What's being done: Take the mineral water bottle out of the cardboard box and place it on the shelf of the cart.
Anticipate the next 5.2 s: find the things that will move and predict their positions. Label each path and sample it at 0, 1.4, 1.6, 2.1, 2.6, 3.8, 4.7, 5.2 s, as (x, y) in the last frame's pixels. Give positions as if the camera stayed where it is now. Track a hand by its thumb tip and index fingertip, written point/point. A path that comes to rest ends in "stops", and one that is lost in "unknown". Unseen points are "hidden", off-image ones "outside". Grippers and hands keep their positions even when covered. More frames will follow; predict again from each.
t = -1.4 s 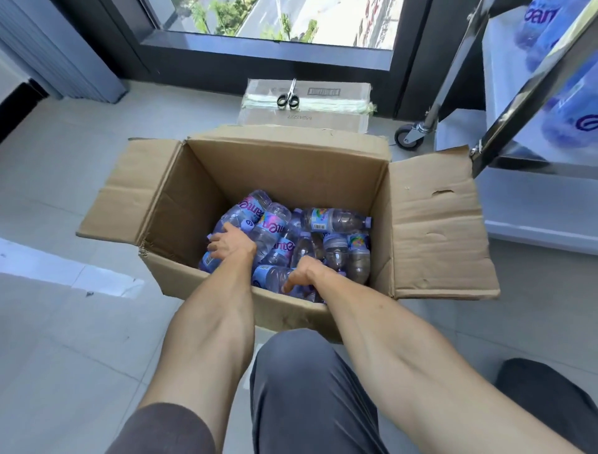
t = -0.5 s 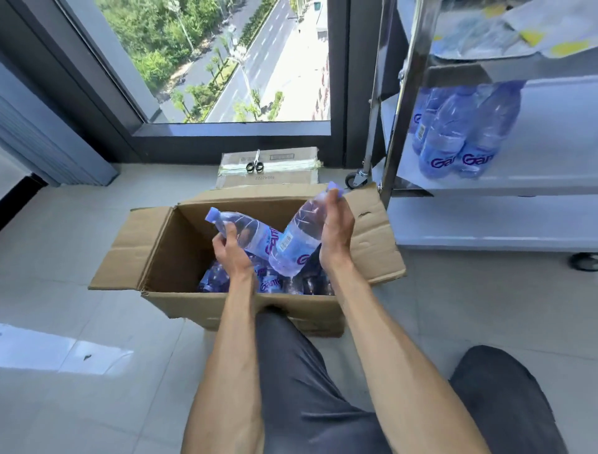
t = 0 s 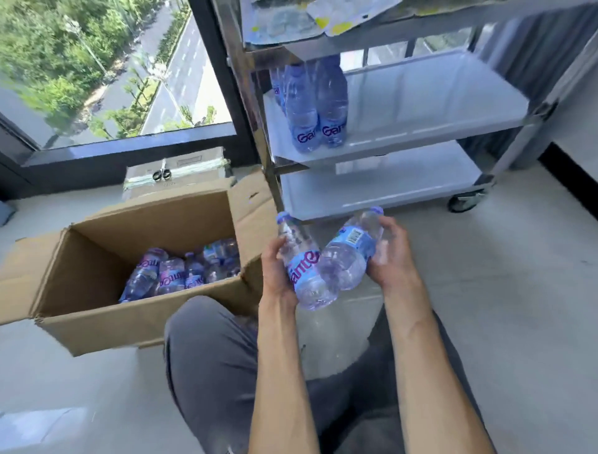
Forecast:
clear water bottle with blue label: (304, 264) (398, 191) (389, 137) (379, 92) (370, 87) hidden hidden hidden
clear water bottle with blue label: (353, 248) (445, 180) (434, 132) (419, 93) (405, 90) (357, 93) (356, 98) (356, 98)
left hand: (292, 239)/(307, 237) (407, 179)/(390, 180) (401, 133)/(385, 126) (389, 93)/(371, 85) (374, 95)/(355, 77) (314, 121)/(286, 117) (234, 210)/(226, 203) (173, 258)/(163, 266)
right hand: (373, 217)/(365, 213) (439, 177)/(446, 167) (423, 139)/(433, 130) (410, 103)/(424, 90) (402, 98)/(421, 80) (354, 108)/(369, 81) (282, 190)/(271, 183) (199, 260)/(210, 255)

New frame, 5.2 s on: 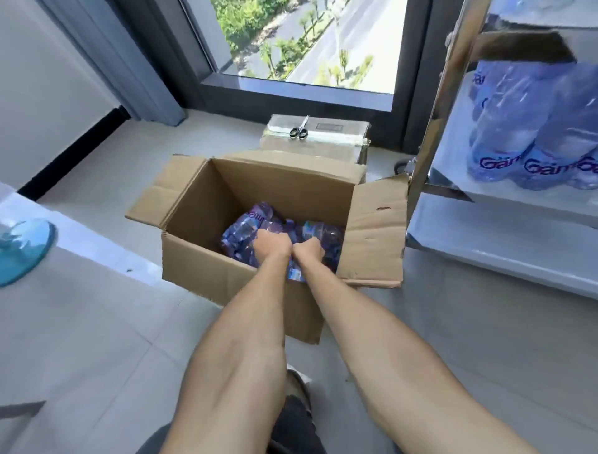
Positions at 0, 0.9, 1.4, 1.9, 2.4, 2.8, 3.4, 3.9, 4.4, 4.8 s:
clear water bottle with blue label: (272, 243) (266, 239) (273, 216) (394, 275) (513, 359) (539, 356) (495, 345) (504, 368) (517, 362) (559, 303)
clear water bottle with blue label: hidden (300, 269) (307, 219) (455, 298) outside (592, 409) (580, 431) (572, 416) (570, 417) outside
left hand: (276, 236)/(265, 237) (276, 249)/(255, 244) (264, 199)/(267, 216) (383, 240)/(408, 257) (505, 349)/(521, 354) (511, 347)/(539, 324) (522, 350)/(504, 337) (492, 338)/(525, 376) (527, 354)/(528, 366) (583, 320)/(548, 290)
right hand: (297, 248)/(309, 245) (293, 266)/(315, 264) (304, 215)/(309, 210) (483, 263)/(446, 258) outside/(592, 378) outside/(573, 365) outside/(558, 394) outside/(540, 367) (589, 399)/(536, 367) outside

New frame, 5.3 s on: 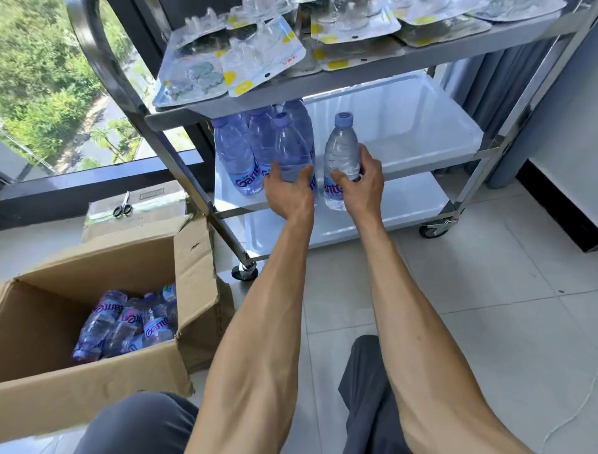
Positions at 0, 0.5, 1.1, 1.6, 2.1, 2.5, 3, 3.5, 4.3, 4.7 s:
clear water bottle with blue label: (292, 157) (296, 143) (298, 143) (301, 139) (301, 140) (302, 139) (300, 136) stops
clear water bottle with blue label: (342, 162) (334, 137) (331, 137) (336, 134) (332, 131) stops
left hand: (308, 163)/(278, 160) (311, 155)/(283, 146) (313, 166)/(280, 153) (312, 160)/(282, 147) (313, 162)/(287, 151) (317, 165)/(287, 154) (308, 162)/(292, 169) (305, 159)/(297, 171) (301, 161)/(297, 173) (293, 169)/(258, 164)
right hand: (332, 173)/(345, 159) (328, 149)/(346, 130) (324, 164)/(345, 147) (332, 161)/(346, 146) (331, 158)/(348, 140) (327, 153)/(347, 138) (330, 158)/(351, 138) (328, 158)/(351, 138) (326, 153)/(348, 138) (326, 153)/(346, 139)

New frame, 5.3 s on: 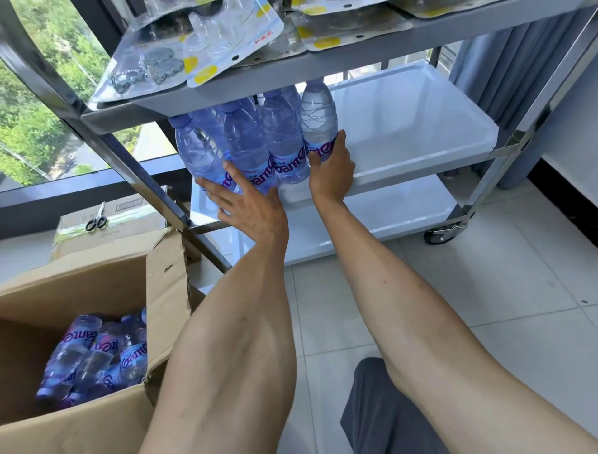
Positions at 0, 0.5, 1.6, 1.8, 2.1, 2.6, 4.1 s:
clear water bottle with blue label: (134, 351) (134, 351) (117, 339) (120, 340) (113, 346) (24, 351) (306, 412)
clear water bottle with blue label: hidden hidden (153, 310) (157, 313) (146, 322) (50, 306) (406, 422)
left hand: (275, 184)/(224, 164) (193, 260)/(177, 238) (136, 337)/(118, 350) (142, 345)/(129, 356) (133, 335)/(115, 358) (44, 332)/(60, 350) (283, 393)/(317, 368)
right hand: (315, 151)/(343, 132) (278, 234)/(277, 219) (155, 318)/(156, 297) (169, 313)/(174, 305) (134, 334)/(156, 312) (48, 314)/(70, 296) (412, 423)/(390, 385)

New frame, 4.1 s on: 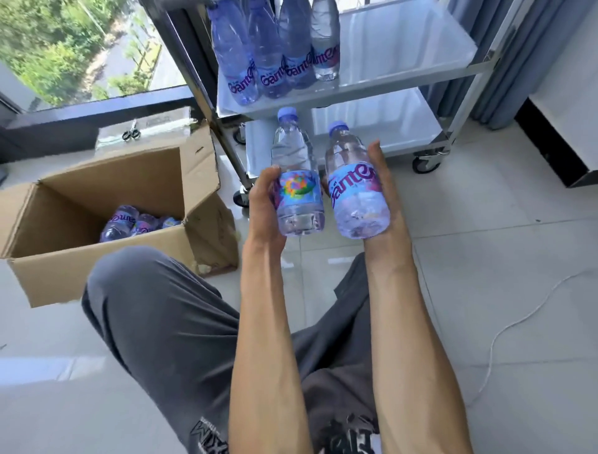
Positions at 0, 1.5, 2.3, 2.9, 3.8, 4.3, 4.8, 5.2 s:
clear water bottle with blue label: (296, 175) (297, 193) (305, 175) (313, 95) (326, 25) (324, 29) (328, 35) (329, 33)
clear water bottle with blue label: (354, 183) (340, 185) (358, 170) (376, 81) (359, 21) (357, 18) (360, 25) (361, 25)
left hand: (283, 173)/(306, 176) (294, 184)/(310, 184) (309, 180)/(309, 180) (325, 107)/(312, 101) (340, 39)/(312, 33) (337, 56)/(314, 51) (327, 68)/(311, 52) (332, 64)/(317, 62)
right hand: (354, 167)/(349, 173) (335, 168)/(322, 166) (355, 162)/(352, 166) (368, 97)/(378, 80) (356, 38)/(377, 19) (353, 37)/(374, 16) (359, 39)/(380, 18) (359, 37)/(380, 14)

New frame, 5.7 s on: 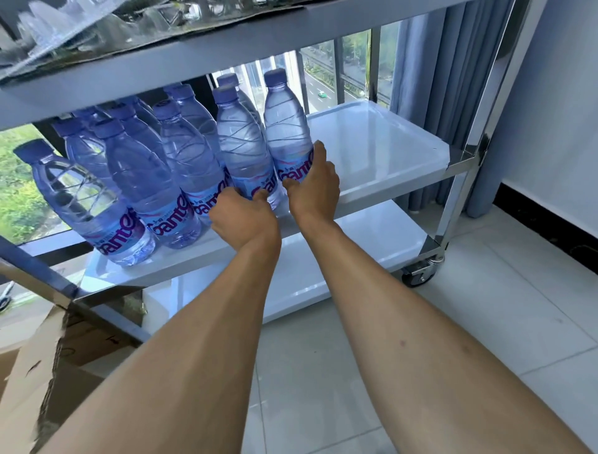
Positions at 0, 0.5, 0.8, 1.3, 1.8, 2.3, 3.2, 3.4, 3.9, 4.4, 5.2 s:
left hand: (258, 187)/(246, 199) (257, 187)/(248, 197) (197, 228)/(200, 219) outside outside outside outside/(41, 433) outside outside outside outside
right hand: (288, 179)/(317, 144) (291, 185)/(313, 157) (299, 223)/(308, 195) outside outside/(54, 446) (87, 445)/(106, 433) (83, 446)/(94, 443) (73, 446)/outside outside outside outside/(55, 426)

